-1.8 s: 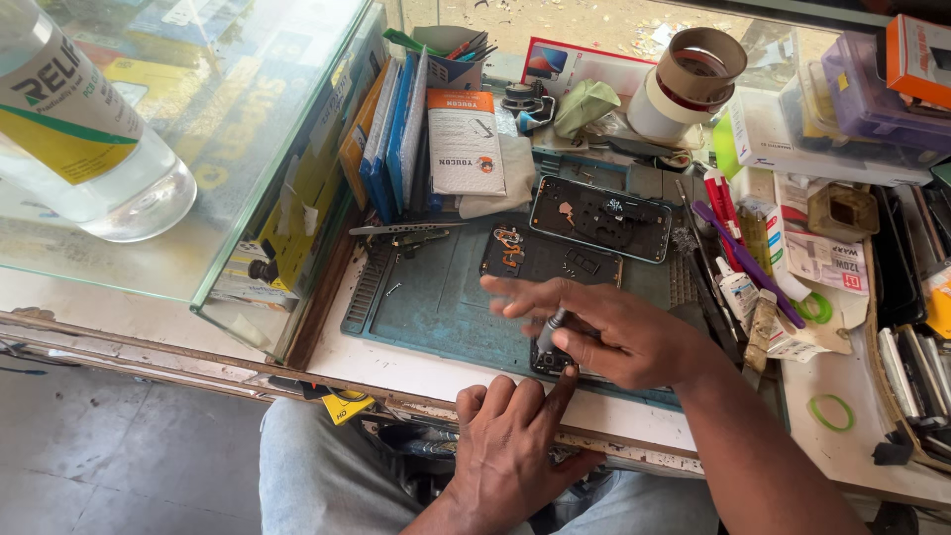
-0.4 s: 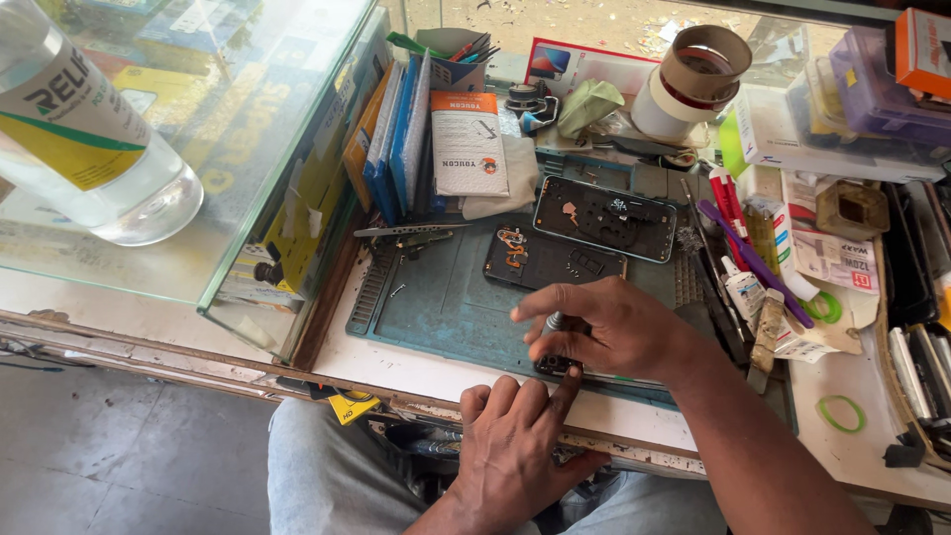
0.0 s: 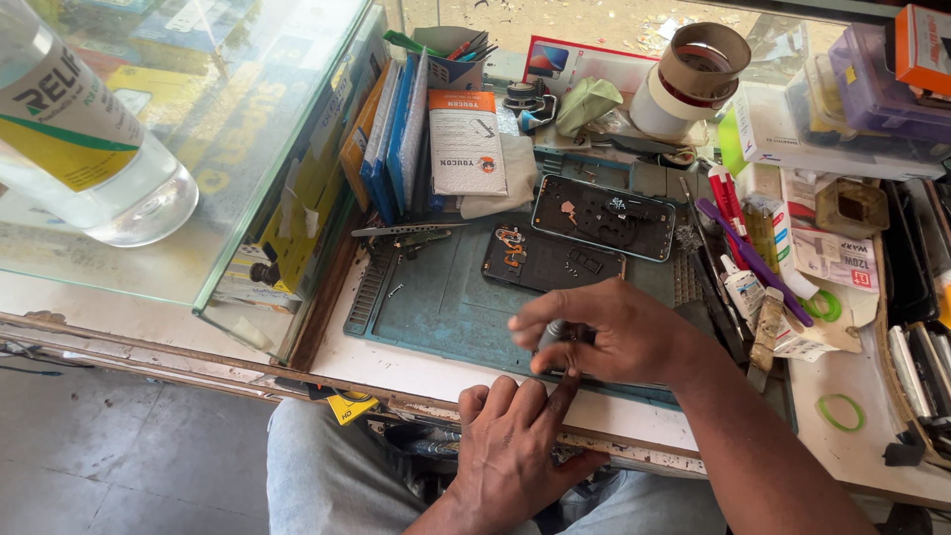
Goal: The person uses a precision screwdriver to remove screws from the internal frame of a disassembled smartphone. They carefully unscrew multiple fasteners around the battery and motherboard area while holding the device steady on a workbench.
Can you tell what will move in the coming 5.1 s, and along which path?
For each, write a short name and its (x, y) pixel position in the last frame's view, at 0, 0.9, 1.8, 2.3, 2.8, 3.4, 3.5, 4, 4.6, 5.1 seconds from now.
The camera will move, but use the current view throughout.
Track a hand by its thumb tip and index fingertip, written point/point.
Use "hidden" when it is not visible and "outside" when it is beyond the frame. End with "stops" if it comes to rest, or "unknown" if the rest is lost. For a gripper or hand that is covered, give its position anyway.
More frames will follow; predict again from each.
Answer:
silver precision screwdriver: (553, 333) (621, 256) (611, 234) (611, 234) (612, 237) (598, 255) (594, 257) (594, 258) (595, 278) (593, 316)
left hand: (602, 465)/(569, 371) (600, 466)/(572, 369) (602, 468)/(569, 370) (602, 469)/(570, 370) (594, 446)/(558, 360) (563, 333)/(559, 307) (560, 332)/(558, 313) (560, 332)/(555, 319) (531, 338)/(526, 332) (539, 344)/(531, 340)
right hand: (540, 354)/(510, 325) (583, 281)/(583, 263) (585, 246)/(601, 203) (585, 247)/(600, 204) (588, 249)/(606, 196) (576, 274)/(582, 214) (574, 278)/(580, 214) (572, 276)/(579, 216) (581, 305)/(577, 249) (583, 350)/(572, 324)

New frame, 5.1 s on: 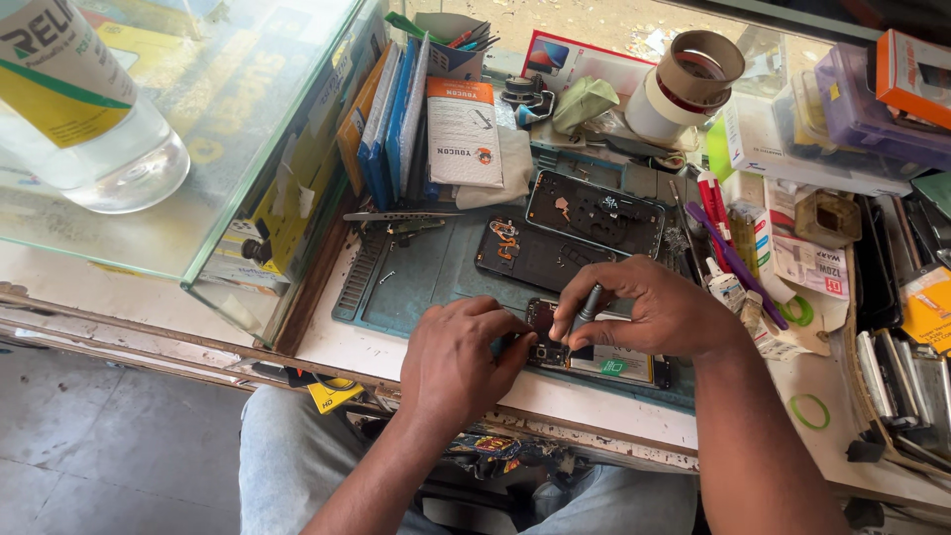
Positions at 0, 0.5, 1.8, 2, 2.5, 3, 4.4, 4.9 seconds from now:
silver precision screwdriver: (585, 312) (582, 316) (573, 324) (561, 324) (596, 345) (596, 348) (592, 347) (591, 340)
right hand: (574, 345)/(564, 320) (570, 354)/(560, 331) (553, 372)/(565, 333) (542, 371)/(553, 322) (617, 344)/(618, 311) (591, 355)/(613, 318) (619, 336)/(592, 310) (621, 336)/(614, 287)

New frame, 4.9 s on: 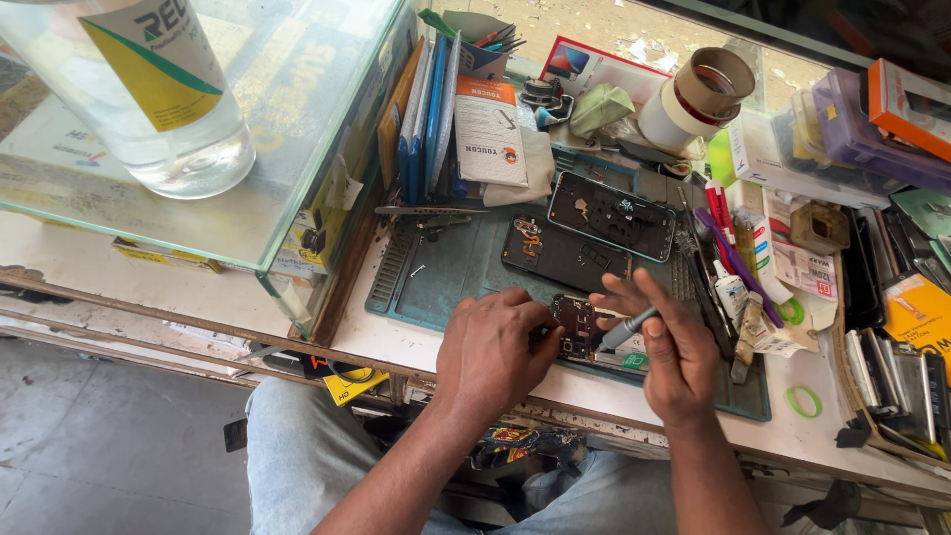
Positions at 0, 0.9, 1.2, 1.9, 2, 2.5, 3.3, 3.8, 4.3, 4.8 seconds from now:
right hand: (654, 327)/(647, 282) (645, 337)/(646, 290) (612, 348)/(637, 293) (604, 341)/(632, 289) (607, 343)/(629, 289) (605, 354)/(625, 296) (619, 343)/(651, 290) (635, 338)/(662, 311) (621, 343)/(647, 317) (620, 341)/(645, 320)

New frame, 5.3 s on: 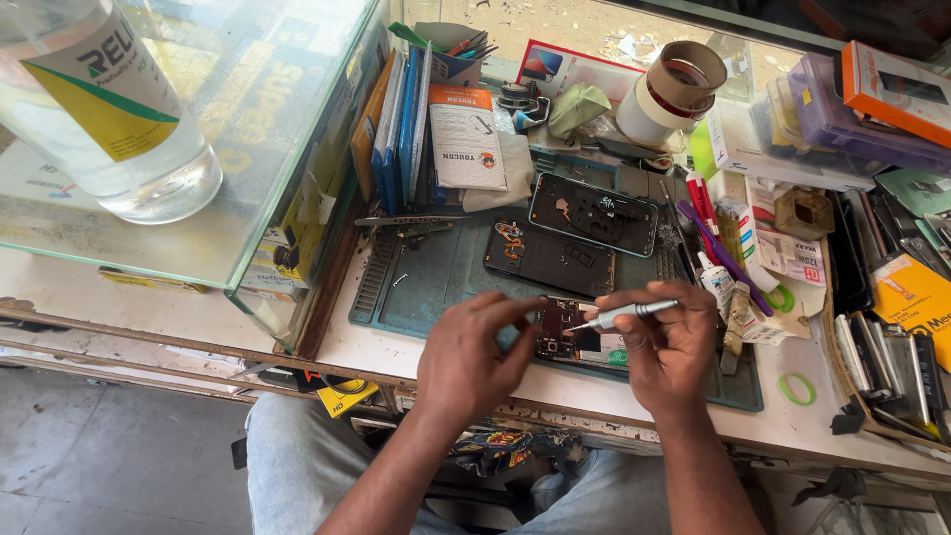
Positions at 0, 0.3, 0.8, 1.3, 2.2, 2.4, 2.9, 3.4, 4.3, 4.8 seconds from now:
silver precision screwdriver: (620, 315) (614, 320) (594, 331) (581, 338) (573, 331) (573, 332) (572, 331) (572, 334) (629, 201) (593, 227)
left hand: (533, 330)/(542, 304) (522, 324)/(523, 302) (526, 326)/(525, 308) (525, 325)/(523, 309) (527, 327)/(523, 314) (526, 326)/(524, 315) (523, 326)/(523, 316) (524, 327)/(522, 316) (527, 327)/(525, 314) (530, 324)/(528, 311)
right hand: (623, 325)/(652, 287) (611, 327)/(636, 285) (590, 342)/(610, 302) (594, 333)/(586, 313) (581, 312)/(580, 290) (593, 314)/(581, 298) (595, 328)/(576, 297) (585, 331)/(570, 301) (632, 196)/(638, 185) (579, 228)/(598, 216)

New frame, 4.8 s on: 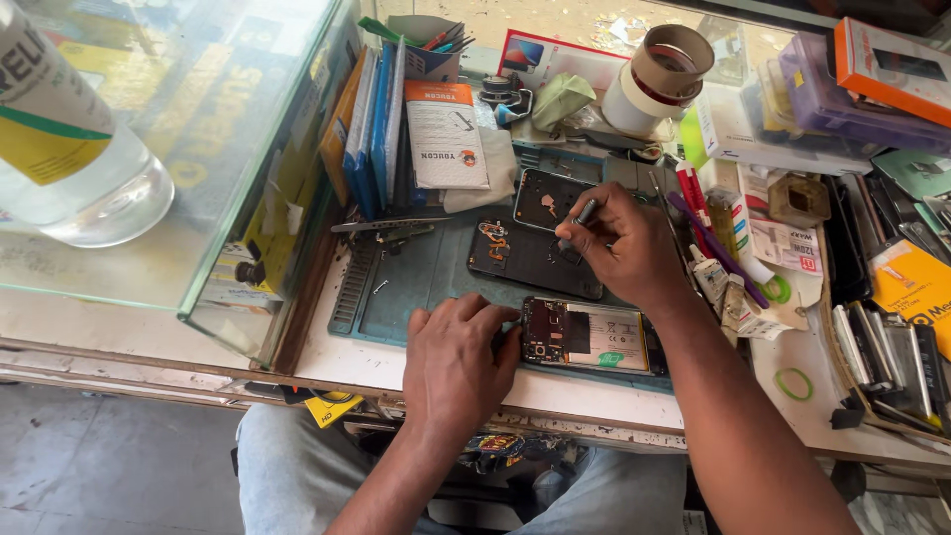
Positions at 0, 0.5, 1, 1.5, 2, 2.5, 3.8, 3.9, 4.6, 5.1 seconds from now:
silver precision screwdriver: (576, 226) (572, 246) (549, 268) (547, 265) (574, 262) (591, 280) (584, 298) stops
left hand: (513, 331)/(512, 317) (513, 327)/(509, 313) (516, 320)/(513, 314) (502, 303)/(504, 302) (518, 327)/(516, 303) (557, 378)/(516, 292) stops
right hand: (563, 228)/(581, 215) (572, 238)/(582, 220) (551, 270)/(555, 250) (563, 266)/(566, 248) (580, 264)/(584, 240) (575, 292)/(588, 273) (582, 299)/(561, 276) (574, 297)/(567, 278) (574, 294)/(566, 269) (576, 309)/(562, 270)

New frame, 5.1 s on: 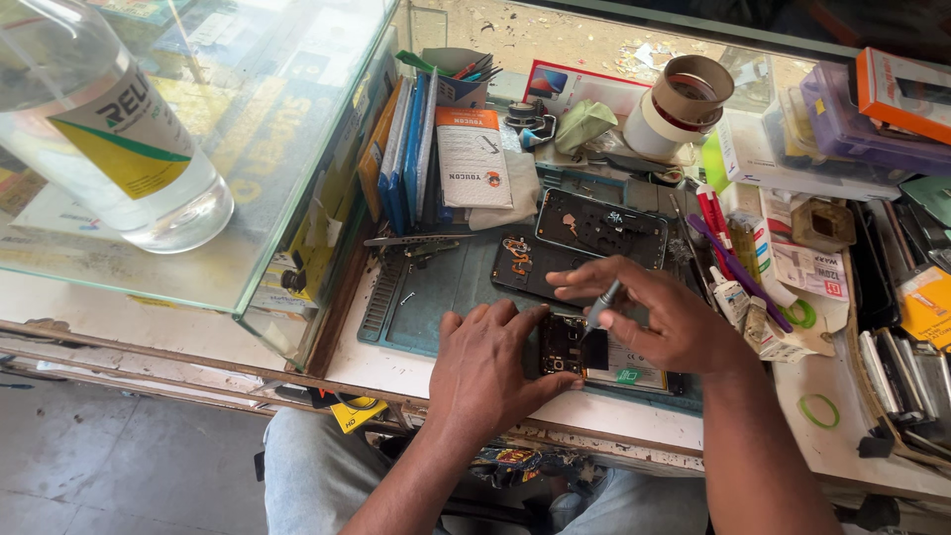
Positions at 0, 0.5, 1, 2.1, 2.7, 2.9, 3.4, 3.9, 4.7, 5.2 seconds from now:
silver precision screwdriver: (602, 306) (603, 309) (608, 309) (598, 306) (599, 312) (598, 313) (599, 310) (598, 315) (608, 236) (600, 245)
right hand: (593, 322)/(580, 284) (593, 321)/(581, 289) (590, 320)/(582, 295) (591, 324)/(575, 295) (578, 331)/(563, 300) (586, 332)/(570, 309) (588, 326)/(579, 305) (582, 334)/(573, 298) (590, 253)/(603, 201) (584, 256)/(588, 214)

